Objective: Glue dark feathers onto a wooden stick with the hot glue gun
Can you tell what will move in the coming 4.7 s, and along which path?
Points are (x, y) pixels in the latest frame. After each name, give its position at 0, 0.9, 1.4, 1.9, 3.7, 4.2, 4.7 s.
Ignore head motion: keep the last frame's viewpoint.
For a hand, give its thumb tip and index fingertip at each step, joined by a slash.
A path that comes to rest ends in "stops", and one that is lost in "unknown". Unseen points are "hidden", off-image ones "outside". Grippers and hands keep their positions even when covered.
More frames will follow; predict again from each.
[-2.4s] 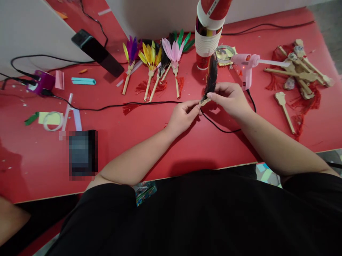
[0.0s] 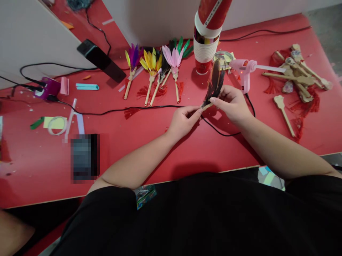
wooden stick with dark feathers: (208, 100) (198, 91) (192, 93) (196, 92) (198, 93) stops
left hand: (206, 109)/(206, 112) (199, 104)/(198, 107) (194, 99)/(193, 105) (196, 103)/(196, 107) stops
right hand: (205, 100)/(213, 99) (210, 95)/(213, 101) (205, 96)/(213, 99) (207, 47)/(203, 43) unknown

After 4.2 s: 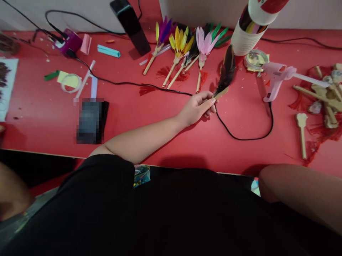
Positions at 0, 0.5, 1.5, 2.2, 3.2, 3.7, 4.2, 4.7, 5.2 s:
wooden stick with dark feathers: (221, 89) (223, 90) (225, 91) (220, 87) (211, 85) (210, 85) (212, 84) stops
pink hot glue gun: (278, 74) (278, 74) (278, 74) (278, 74) (278, 74) (269, 84) (257, 98) (242, 103) (241, 103)
slender brown-black feather: hidden hidden hidden (239, 108) (239, 88) stops
left hand: (215, 100)/(214, 104) (216, 101)/(216, 104) (218, 102)/(217, 105) (216, 98)/(215, 100) (218, 98)/(211, 97) (216, 100)/(212, 97) (214, 98)/(215, 98) stops

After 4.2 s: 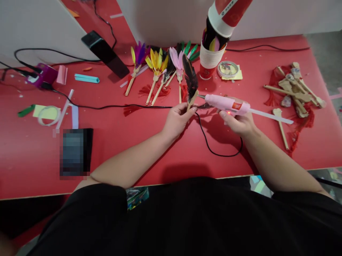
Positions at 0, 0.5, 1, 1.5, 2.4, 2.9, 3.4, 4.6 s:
wooden stick with dark feathers: (192, 95) (193, 95) (193, 95) (194, 95) (194, 95) (195, 96) (191, 96) (186, 92)
pink hot glue gun: (231, 105) (217, 113) (216, 113) (217, 113) (219, 111) (214, 118) (260, 78) (250, 78)
slender brown-black feather: (206, 106) (206, 106) (206, 106) (206, 106) (206, 106) (206, 106) (206, 106) (218, 80)
left hand: (197, 108)/(197, 107) (196, 107)/(198, 108) (198, 108)/(198, 109) (198, 108)/(198, 108) (198, 108)/(199, 106) (198, 109)/(199, 107) (195, 107)/(196, 104) (192, 99)/(192, 98)
right hand: (218, 112)/(217, 110) (209, 119)/(202, 111) (208, 120)/(203, 113) (209, 119)/(203, 110) (210, 120)/(207, 113) (206, 121)/(216, 121) (247, 81)/(243, 84) (198, 88)/(204, 90)

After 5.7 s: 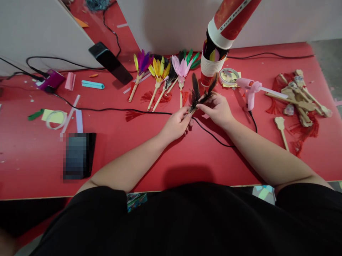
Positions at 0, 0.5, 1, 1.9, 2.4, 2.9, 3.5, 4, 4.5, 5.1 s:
wooden stick with dark feathers: (194, 106) (195, 106) (196, 105) (196, 107) (197, 107) (196, 106) (194, 105) (191, 102) (188, 99) (191, 101)
slender brown-black feather: (208, 93) (208, 92) (208, 92) (209, 92) (208, 91) (206, 91) (204, 91) (199, 81) (192, 80) (197, 80)
left hand: (191, 114)/(195, 112) (192, 114)/(196, 113) (193, 114)/(196, 115) (193, 113)/(197, 117) (193, 113)/(196, 118) (193, 114)/(196, 117) (193, 115)/(195, 114) (194, 110)/(188, 110) stops
right hand: (193, 105)/(198, 101) (193, 106)/(198, 100) (198, 99)/(203, 95) (202, 95)/(206, 92) (202, 94)/(207, 91) (191, 109)/(198, 98) (195, 106)/(199, 98) (202, 97)/(204, 99) (198, 99)/(203, 101) (209, 88)/(216, 90)

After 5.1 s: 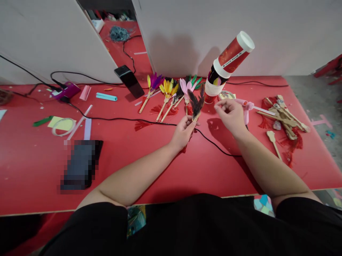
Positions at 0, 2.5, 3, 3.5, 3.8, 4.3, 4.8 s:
wooden stick with dark feathers: (196, 114) (211, 43) (207, 85) (204, 121) stops
upside-down red paper cup: (234, 55) (229, 53) (230, 63) (232, 77) stops
long black feather: hidden (235, 73) (244, 108) (220, 123) (217, 127) (213, 124) (218, 122)
left hand: (198, 120)/(194, 122) (229, 62)/(224, 36) unknown
right hand: (212, 105)/(217, 107) (228, 77)/(237, 72) (241, 116)/(250, 107) (219, 128)/(223, 123) (215, 131)/(221, 124) (212, 131)/(217, 126) (212, 132)/(214, 125)

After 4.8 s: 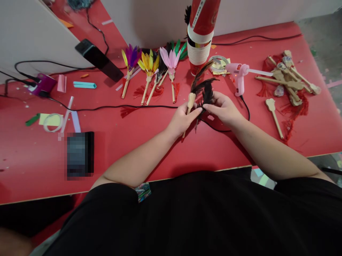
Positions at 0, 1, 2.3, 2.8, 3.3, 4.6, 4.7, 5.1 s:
wooden stick with dark feathers: (191, 99) (179, 92) (193, 97) (199, 102) (203, 102) stops
long black feather: (206, 96) (198, 90) (219, 92) (235, 80) (228, 84) (226, 87) stops
small black feather: hidden (211, 106) (203, 116) (203, 116) (203, 116) hidden hidden hidden
left hand: (206, 107)/(196, 110) (197, 98)/(188, 98) (196, 100)/(200, 103) (204, 106)/(202, 106) (205, 108)/(206, 108) (207, 111)/(206, 106) stops
right hand: (199, 108)/(203, 100) (209, 114)/(207, 109) (215, 90)/(215, 94) (230, 79)/(230, 81) (221, 81)/(224, 88) (202, 99)/(211, 94) stops

